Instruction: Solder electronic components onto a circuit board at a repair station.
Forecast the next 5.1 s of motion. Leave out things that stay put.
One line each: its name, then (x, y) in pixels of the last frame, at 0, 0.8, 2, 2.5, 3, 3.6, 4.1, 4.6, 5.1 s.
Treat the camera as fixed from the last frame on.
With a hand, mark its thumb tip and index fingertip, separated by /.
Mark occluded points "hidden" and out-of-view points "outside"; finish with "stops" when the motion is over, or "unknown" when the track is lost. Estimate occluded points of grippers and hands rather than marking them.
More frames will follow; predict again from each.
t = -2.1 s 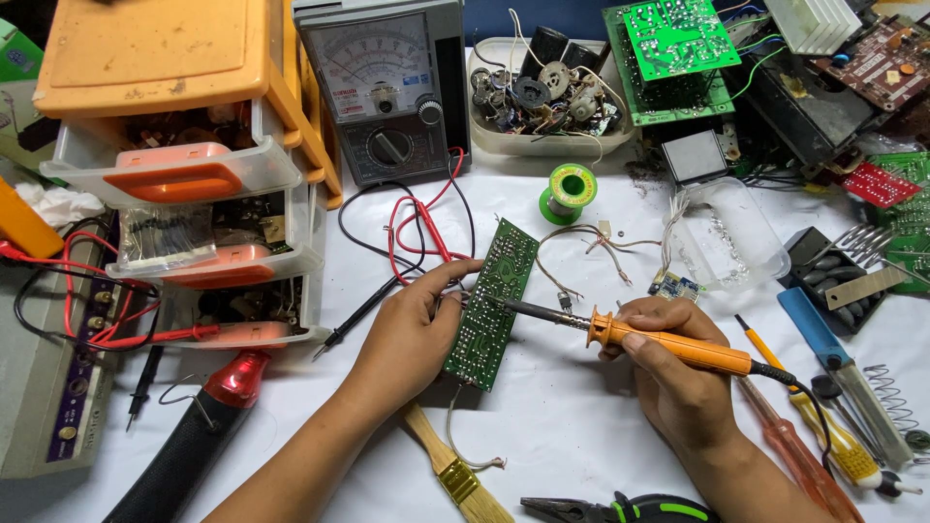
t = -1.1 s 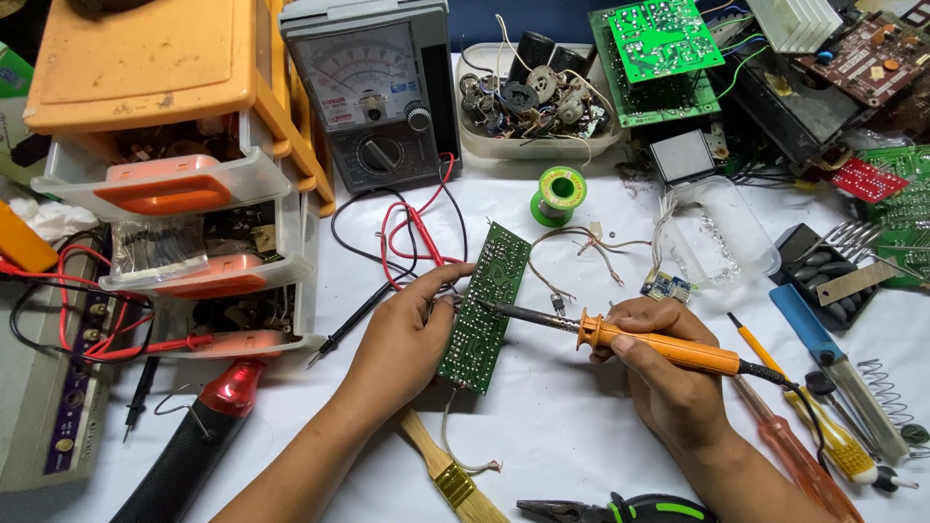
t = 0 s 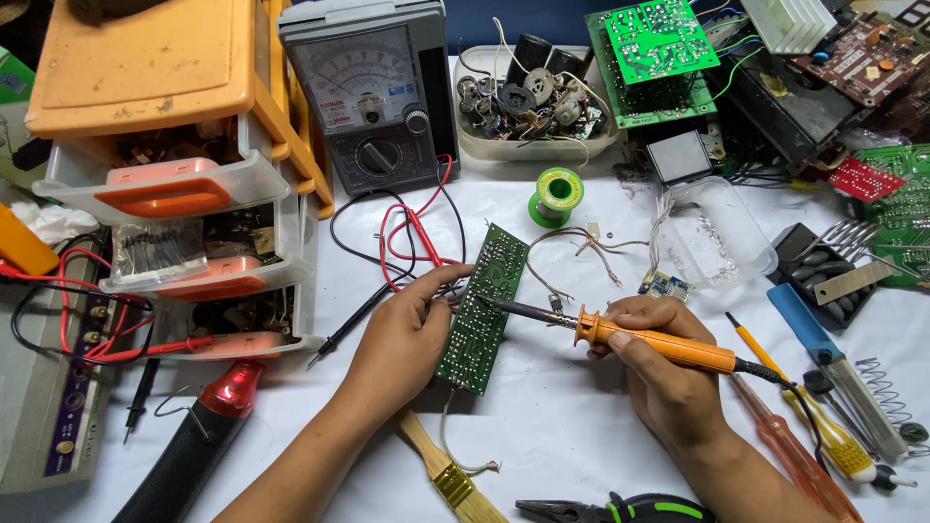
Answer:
orange soldering iron: (628, 337) (687, 339) (836, 318) (817, 313) (775, 321) (751, 331) (740, 332) (773, 314) (761, 324)
long green circuit board: (481, 308) (479, 306) (473, 307) (473, 307) (472, 303) (479, 294) (475, 296) (494, 234) (477, 285)
small potentiometer with gray wires: hidden hidden (544, 25) (506, 146) (525, 193) stops
left hand: (440, 305)/(476, 274) (427, 293)/(432, 255) (544, 38)/(546, 53) (505, 107)/(506, 70) (451, 381)/(405, 330) (447, 372)/(433, 333) (422, 371)/(423, 316) (465, 210)/(453, 161) (422, 332)/(418, 290)
right hand: (618, 339)/(626, 329) (694, 346)/(701, 331) (840, 319)/(851, 309) (828, 316)/(841, 304) (785, 324)/(798, 320) (753, 333)/(766, 326) (740, 336)/(749, 329) (787, 320)/(796, 314) (770, 324)/(781, 318)

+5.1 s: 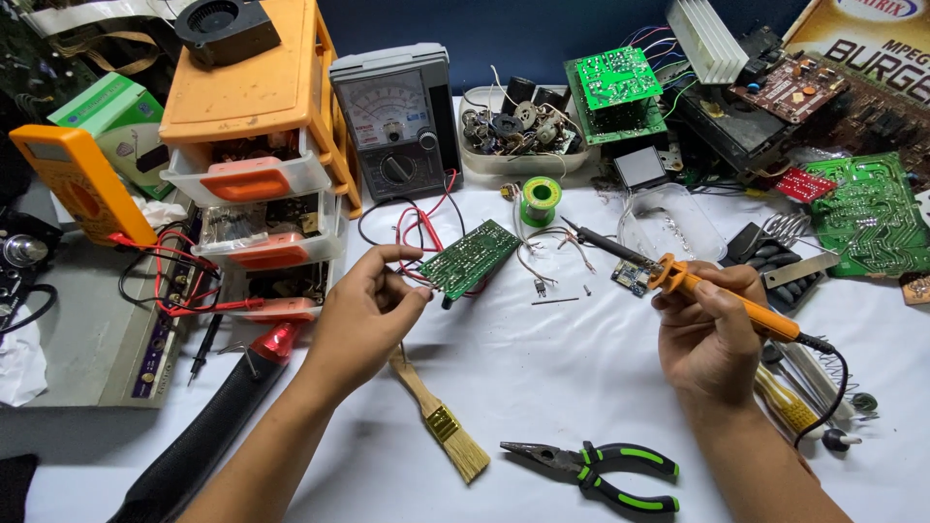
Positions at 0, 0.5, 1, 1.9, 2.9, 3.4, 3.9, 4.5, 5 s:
orange soldering iron: (697, 289) (682, 291) (685, 294) (691, 291) (687, 289) (686, 289) (664, 304) (636, 334) (634, 339)
long green circuit board: (469, 260) (457, 271) (466, 259) (476, 291) (475, 289) (470, 284) (468, 318) stops
left hand: (424, 290)/(422, 261) (399, 305)/(395, 276) (433, 295)/(440, 282) (440, 273)/(455, 266) (455, 271)/(467, 253) (473, 286)/(468, 287) (470, 349)/(462, 347) (469, 346)/(461, 346) (462, 342)/(460, 348)
right hand: (704, 289)/(712, 283) (687, 293)/(695, 287) (691, 290)/(697, 280) (699, 289)/(705, 280) (694, 291)/(699, 283) (692, 290)/(700, 284) (664, 302)/(671, 296) (626, 337)/(630, 328) (631, 343)/(636, 333)

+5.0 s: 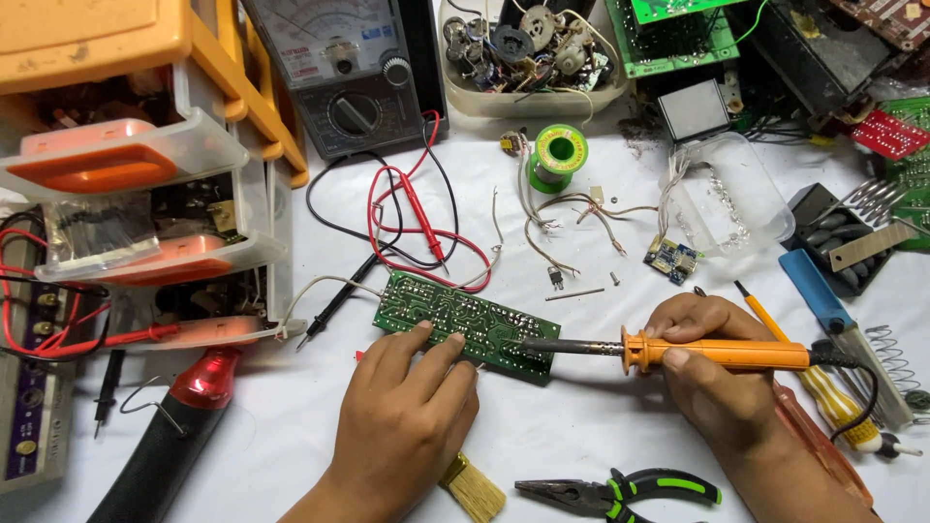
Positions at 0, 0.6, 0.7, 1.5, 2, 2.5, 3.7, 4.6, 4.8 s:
orange soldering iron: (680, 353) (670, 364) (669, 364) (666, 363) stops
right hand: (676, 358)/(682, 345) (662, 370)/(674, 357) (660, 367)/(669, 357) (659, 366)/(668, 355) (657, 366)/(666, 356) (657, 367)/(667, 357) (655, 367)/(660, 357) stops

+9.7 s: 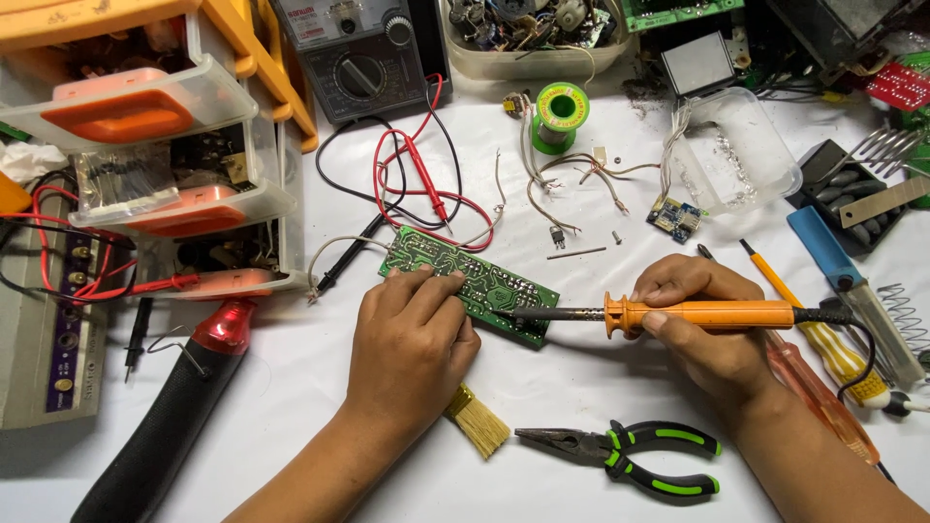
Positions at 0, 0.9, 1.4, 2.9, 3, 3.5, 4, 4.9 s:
left hand: (463, 315)/(456, 319) (462, 317)/(453, 326) (451, 310)/(448, 319) (453, 312)/(446, 325) (452, 311)/(445, 324) (445, 312)/(440, 325) (434, 329)/(433, 336) (430, 334)/(427, 336)

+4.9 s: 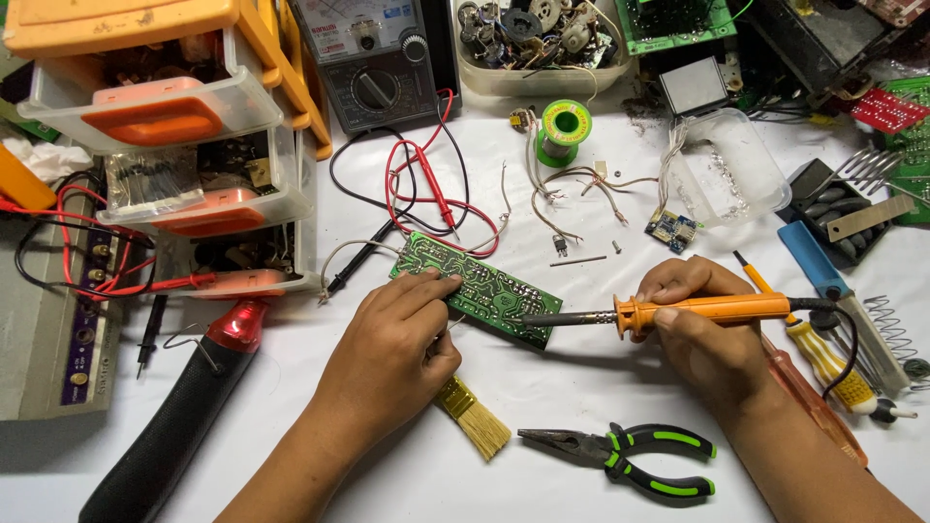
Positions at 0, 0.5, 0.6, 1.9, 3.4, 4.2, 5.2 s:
orange soldering iron: (666, 312) (683, 298) (691, 291) (722, 281) (687, 294) stops
long green circuit board: (477, 291) (478, 292) (478, 292) (500, 247) stops
left hand: (436, 335)/(433, 338) (433, 325)/(419, 330) (430, 313)/(421, 314) (482, 281)/(480, 219) (489, 274)/(478, 213) stops
right hand: (663, 317)/(669, 306) (683, 299)/(687, 291) (692, 294)/(695, 284) (723, 274)/(733, 268) (682, 295)/(690, 285) stops

